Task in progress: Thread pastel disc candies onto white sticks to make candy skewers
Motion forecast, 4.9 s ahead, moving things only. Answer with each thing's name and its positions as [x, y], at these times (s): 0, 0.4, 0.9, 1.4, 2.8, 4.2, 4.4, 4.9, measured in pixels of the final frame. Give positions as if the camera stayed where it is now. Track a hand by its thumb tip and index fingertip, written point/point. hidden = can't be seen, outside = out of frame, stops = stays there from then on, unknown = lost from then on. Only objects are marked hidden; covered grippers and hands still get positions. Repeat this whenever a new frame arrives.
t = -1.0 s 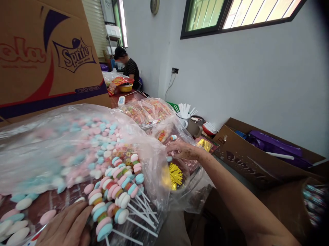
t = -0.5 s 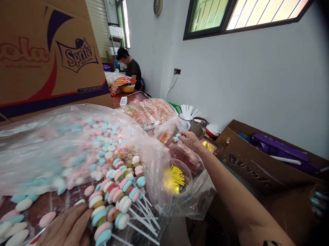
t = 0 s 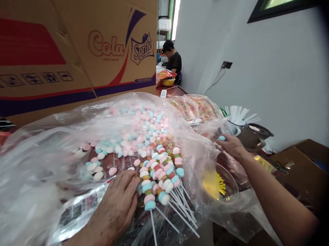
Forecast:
blue disc candies: [222, 138] [204, 143] [133, 154] [137, 147] [128, 163] stops
printed clear candy wrapper: [82, 208] [82, 208] [82, 208] [82, 208] [82, 208] [90, 217] [84, 217] [80, 242]
left hand: [133, 190]/[142, 182] [127, 197]/[137, 180] [105, 198]/[115, 181] outside [91, 196]/[97, 186] [90, 206]/[90, 216] [79, 191]/[88, 196] [85, 238]/outside
right hand: [217, 139]/[218, 141] [198, 146]/[199, 141] [139, 156]/[136, 155] [138, 151]/[136, 149] unknown

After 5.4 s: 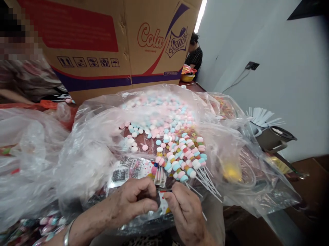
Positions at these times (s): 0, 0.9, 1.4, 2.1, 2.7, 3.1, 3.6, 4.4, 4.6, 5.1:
printed clear candy wrapper: [150, 208] [144, 181] [138, 179] [139, 189] [140, 199] [130, 199] [133, 194] [146, 209] [146, 202] [144, 208]
pastel candy skewer: [176, 167] [172, 171] [183, 175] [171, 190] [159, 197] [151, 195] [151, 191] [153, 206] [150, 197] [149, 201]
left hand: [156, 200]/[148, 207] [147, 180]/[146, 192] [144, 176]/[143, 186] [147, 185]/[143, 196] [158, 208]/[155, 203] [146, 219]/[137, 206] [145, 209]/[137, 200] [163, 190]/[148, 202] [160, 178]/[151, 195] [161, 181]/[155, 191]
right hand: [171, 192]/[171, 210] [197, 190]/[194, 196] [212, 188]/[202, 184] [201, 194]/[193, 197] [187, 196]/[183, 205] [182, 191]/[175, 195] [183, 185]/[178, 192] [172, 190]/[172, 199] [168, 183]/[166, 173] [160, 185]/[162, 187]

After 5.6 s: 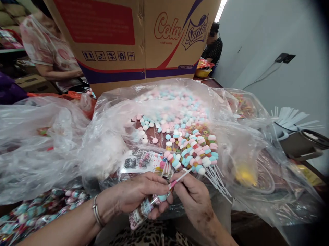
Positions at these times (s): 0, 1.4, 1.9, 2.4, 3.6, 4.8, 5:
printed clear candy wrapper: [148, 207] hidden hidden [219, 198] [161, 187] [165, 141] [141, 139]
pastel candy skewer: [152, 203] hidden hidden [222, 194] [165, 187] [165, 138] [141, 137]

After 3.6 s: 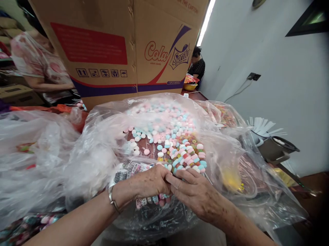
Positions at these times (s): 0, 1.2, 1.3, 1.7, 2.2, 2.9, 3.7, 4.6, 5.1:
printed clear candy wrapper: [152, 200] [155, 153] [132, 152] hidden hidden hidden hidden hidden hidden
pastel candy skewer: [156, 200] [156, 149] [132, 150] hidden hidden hidden hidden hidden hidden
printed clear candy wrapper: [133, 172] [133, 172] [133, 172] [133, 172] [133, 177] [140, 182] [148, 194] [134, 177] [132, 181]
pastel candy skewer: hidden hidden hidden hidden hidden [165, 172] [165, 172] [176, 177] [168, 185]
left hand: [172, 195]/[174, 197] [160, 154]/[158, 150] [137, 158]/[135, 148] unknown
right hand: [177, 191]/[169, 187] [156, 170]/[155, 178] [154, 168]/[151, 172] [151, 173]/[147, 170] [149, 162]/[148, 168] [158, 183]/[155, 189] [183, 191]/[180, 186] [197, 193]/[192, 183] [196, 195]/[186, 190]

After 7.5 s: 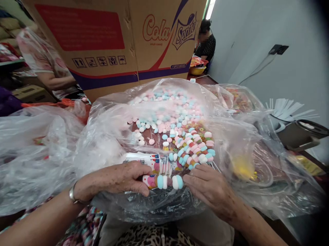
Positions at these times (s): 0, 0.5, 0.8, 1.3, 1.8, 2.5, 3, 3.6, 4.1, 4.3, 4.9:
printed clear candy wrapper: [140, 180] [139, 180] [140, 178] [144, 181] [149, 182] [141, 179] [146, 182] [141, 147] [132, 154] [136, 152] [148, 145]
pastel candy skewer: [162, 182] [159, 181] [159, 180] [156, 182] [157, 183] [152, 180] [152, 183] [160, 160] [150, 168] [150, 166] [156, 160]
left hand: [152, 195]/[155, 188] [151, 195]/[154, 186] [153, 193]/[156, 183] [154, 197]/[155, 188] [159, 192]/[160, 187] [154, 198]/[149, 187] [156, 201]/[156, 189] [153, 189]/[155, 190] [143, 138]/[137, 137] [145, 137]/[139, 138] [148, 139]/[149, 137]
right hand: [188, 180]/[184, 186] [182, 181]/[182, 191] [182, 180]/[184, 191] [180, 184]/[182, 195] [179, 188]/[190, 196] [176, 178]/[174, 185] [172, 185]/[176, 195] [173, 173]/[176, 186] [169, 179]/[164, 186] [171, 180]/[163, 182] [165, 177]/[163, 189]

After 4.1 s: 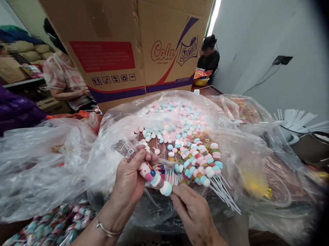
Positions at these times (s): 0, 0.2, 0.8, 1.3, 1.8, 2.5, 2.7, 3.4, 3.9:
printed clear candy wrapper: [140, 165] [143, 163] [155, 156] [153, 160] [155, 157] [152, 160] stops
pastel candy skewer: [156, 179] [156, 178] [162, 171] [163, 172] [164, 169] [163, 172] stops
left hand: [151, 150]/[144, 148] [153, 148]/[146, 148] [155, 151]/[156, 149] [158, 147]/[155, 151] [160, 152]/[157, 153] [155, 148]/[157, 154] [155, 147]/[157, 153] [158, 147]/[160, 153] [159, 149]/[159, 160]
right hand: [175, 192]/[170, 199] [177, 193]/[169, 195] [171, 190]/[169, 203] [179, 191]/[173, 192] [175, 186]/[177, 200] [179, 189]/[175, 194] [178, 189]/[173, 192] [175, 187]/[173, 200] [176, 188]/[174, 200]

